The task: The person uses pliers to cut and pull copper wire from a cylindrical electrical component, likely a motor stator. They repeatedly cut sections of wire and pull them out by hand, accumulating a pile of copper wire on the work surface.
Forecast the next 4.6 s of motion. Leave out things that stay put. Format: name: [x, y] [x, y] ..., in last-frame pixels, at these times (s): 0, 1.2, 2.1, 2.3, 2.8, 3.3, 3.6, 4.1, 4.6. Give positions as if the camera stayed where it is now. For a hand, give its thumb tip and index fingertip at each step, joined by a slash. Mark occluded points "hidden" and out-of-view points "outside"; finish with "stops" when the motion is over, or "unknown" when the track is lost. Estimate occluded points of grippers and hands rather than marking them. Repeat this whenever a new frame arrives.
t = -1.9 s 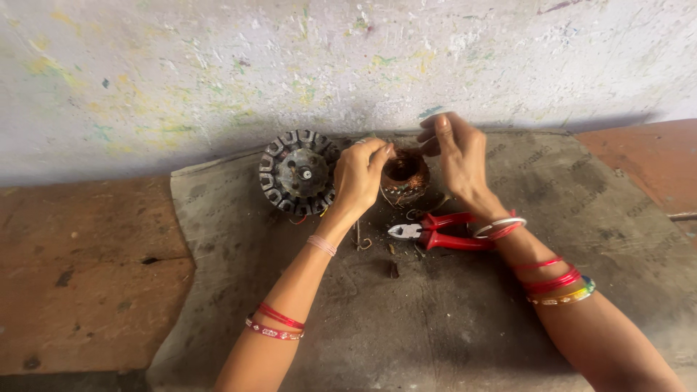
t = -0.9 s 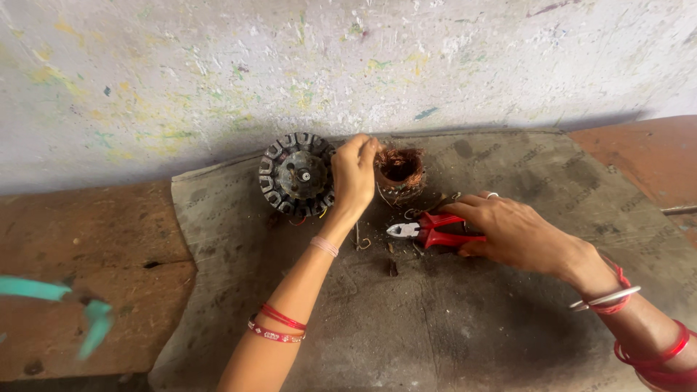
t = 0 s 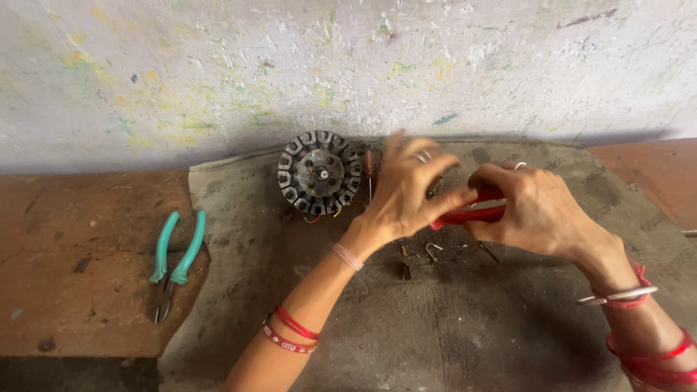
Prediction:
red-handled pliers: [466, 209] [215, 149] [61, 246] stops
teal-handled cutting pliers: [173, 267] [173, 267] [181, 212] [303, 146] [471, 170] [508, 142] [477, 153] [505, 136] [495, 132]
small copper-wound stator: hidden [421, 180] [435, 185] [435, 185] [435, 185] [428, 179] stops
left hand: [463, 202]/[451, 168] [242, 156]/[214, 173] [202, 193]/[164, 173] [314, 144]/[286, 99] [448, 111]/[446, 124] [425, 150]/[424, 147] [413, 147]/[419, 137] [413, 162]/[421, 158] [418, 159]/[417, 159]
right hand: [476, 224]/[474, 187] [411, 188]/[423, 146] [439, 156]/[451, 118] [445, 172]/[469, 121] [437, 164]/[456, 123] [489, 127]/[473, 149] [456, 171]/[451, 155] [493, 133]/[482, 128] [481, 134]/[466, 148]

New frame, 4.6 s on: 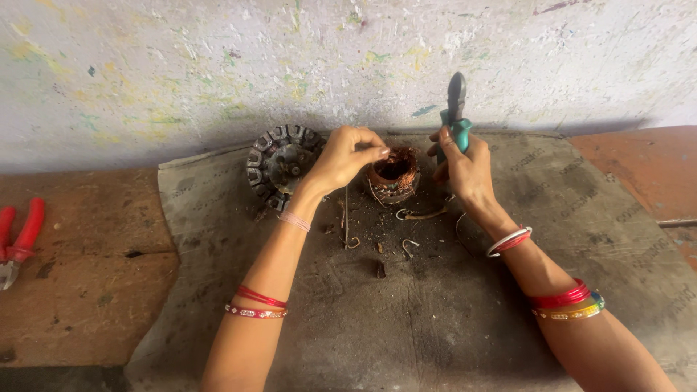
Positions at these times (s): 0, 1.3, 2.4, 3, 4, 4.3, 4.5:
teal-handled cutting pliers: [455, 126] [438, 180] [421, 194] [422, 199] [432, 217] stops
small copper-wound stator: [392, 175] [381, 150] [386, 152] [387, 152] [382, 146] stops
left hand: [386, 154]/[385, 154] [373, 171]/[382, 114] [367, 169]/[388, 116] [375, 172]/[391, 117] [375, 166]/[387, 118] [371, 166]/[387, 119] [382, 166]/[386, 121]
right hand: [446, 128]/[434, 142] [435, 172]/[427, 196] [412, 189]/[410, 211] [403, 204]/[412, 211] [398, 158]/[389, 144] [399, 157]/[395, 147] [406, 153]/[409, 142]

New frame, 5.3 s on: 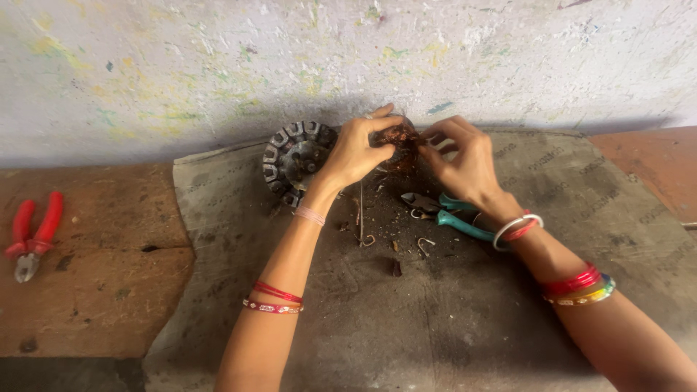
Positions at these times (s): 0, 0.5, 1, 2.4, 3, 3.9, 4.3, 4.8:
teal-handled cutting pliers: [449, 213] [450, 213] [450, 207] [436, 192] [436, 190] [450, 216] [450, 226] [450, 226]
left hand: [387, 154]/[403, 124] [392, 152]/[405, 124] [394, 154]/[404, 124] [394, 157]/[406, 127] [399, 180]/[405, 129] [411, 162]/[404, 130] [398, 165]/[398, 112] [398, 161]/[401, 120]
right hand: [426, 146]/[422, 136] [475, 242]/[463, 192] [468, 222]/[477, 206] [425, 192]/[437, 211] [429, 195]/[425, 212] [442, 242]/[476, 229] [414, 167]/[415, 121] [416, 153]/[419, 118]

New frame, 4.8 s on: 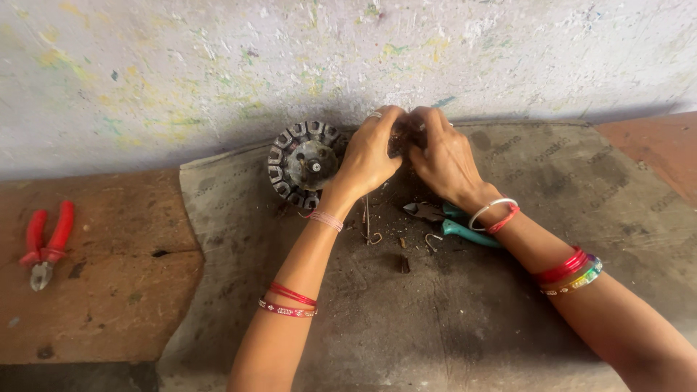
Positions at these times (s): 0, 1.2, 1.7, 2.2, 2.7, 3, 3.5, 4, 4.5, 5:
small copper-wound stator: [404, 138] [398, 141] [411, 157] stops
left hand: [399, 156]/[401, 115] [390, 133]/[398, 117] [394, 132]/[396, 132] [400, 134]/[396, 126] [402, 142]/[401, 133] [401, 143]/[402, 136] [405, 135]/[403, 132] [403, 135]/[403, 134] [405, 147]/[405, 138] [402, 140]/[404, 129]
right hand: [417, 148]/[419, 113] [414, 147]/[421, 126] [433, 128]/[431, 119] [415, 141]/[420, 124] [429, 126]/[428, 128] [426, 127]/[423, 122] [453, 139]/[435, 114] [448, 132]/[443, 107] [416, 149]/[415, 127] [413, 156]/[416, 125]

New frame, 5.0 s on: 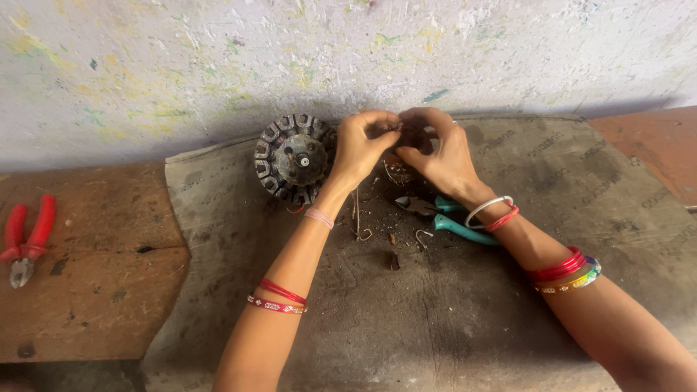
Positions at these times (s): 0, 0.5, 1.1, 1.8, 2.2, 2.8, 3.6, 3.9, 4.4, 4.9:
left hand: [396, 135]/[398, 124] [397, 127]/[396, 124] [393, 124]/[396, 122] [395, 126]/[393, 127] [387, 123]/[393, 124] [393, 145]/[394, 139] [414, 141]/[408, 137] [402, 126]/[403, 125] [393, 129]/[396, 124] [389, 127]/[395, 124]
right hand: [406, 152]/[409, 120] [411, 142]/[412, 120] [411, 143]/[412, 127] [420, 137]/[418, 128] [423, 137]/[418, 125] [426, 130]/[425, 123] [426, 132]/[424, 125] [424, 130]/[422, 122] [417, 131]/[417, 113] [412, 122]/[426, 116]

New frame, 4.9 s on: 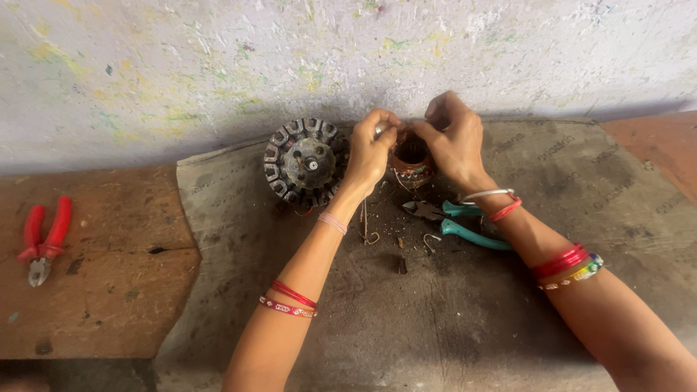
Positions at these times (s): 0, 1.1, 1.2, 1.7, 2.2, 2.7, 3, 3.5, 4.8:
teal-handled cutting pliers: [453, 220] [453, 220] [453, 220] [449, 221] [458, 214] [465, 189] [463, 191] [447, 195] [444, 204]
small copper-wound stator: [412, 158] [413, 159] [412, 158] [411, 160] [410, 161] [408, 157] [407, 141] [396, 146] [401, 154]
left hand: [395, 128]/[401, 126] [400, 145]/[399, 139] [402, 150]/[399, 142] [401, 138]/[402, 133] [396, 133]/[402, 131] [414, 186]/[400, 122] [397, 170]/[401, 96] [398, 154]/[407, 126] [396, 168]/[417, 143]
right hand: [418, 123]/[433, 118] [461, 146]/[456, 147] [458, 206]/[457, 190] [479, 245]/[466, 201] [471, 218]/[477, 212] [460, 188]/[460, 213] [456, 190]/[458, 214] [436, 190]/[442, 213] [422, 210]/[431, 220]

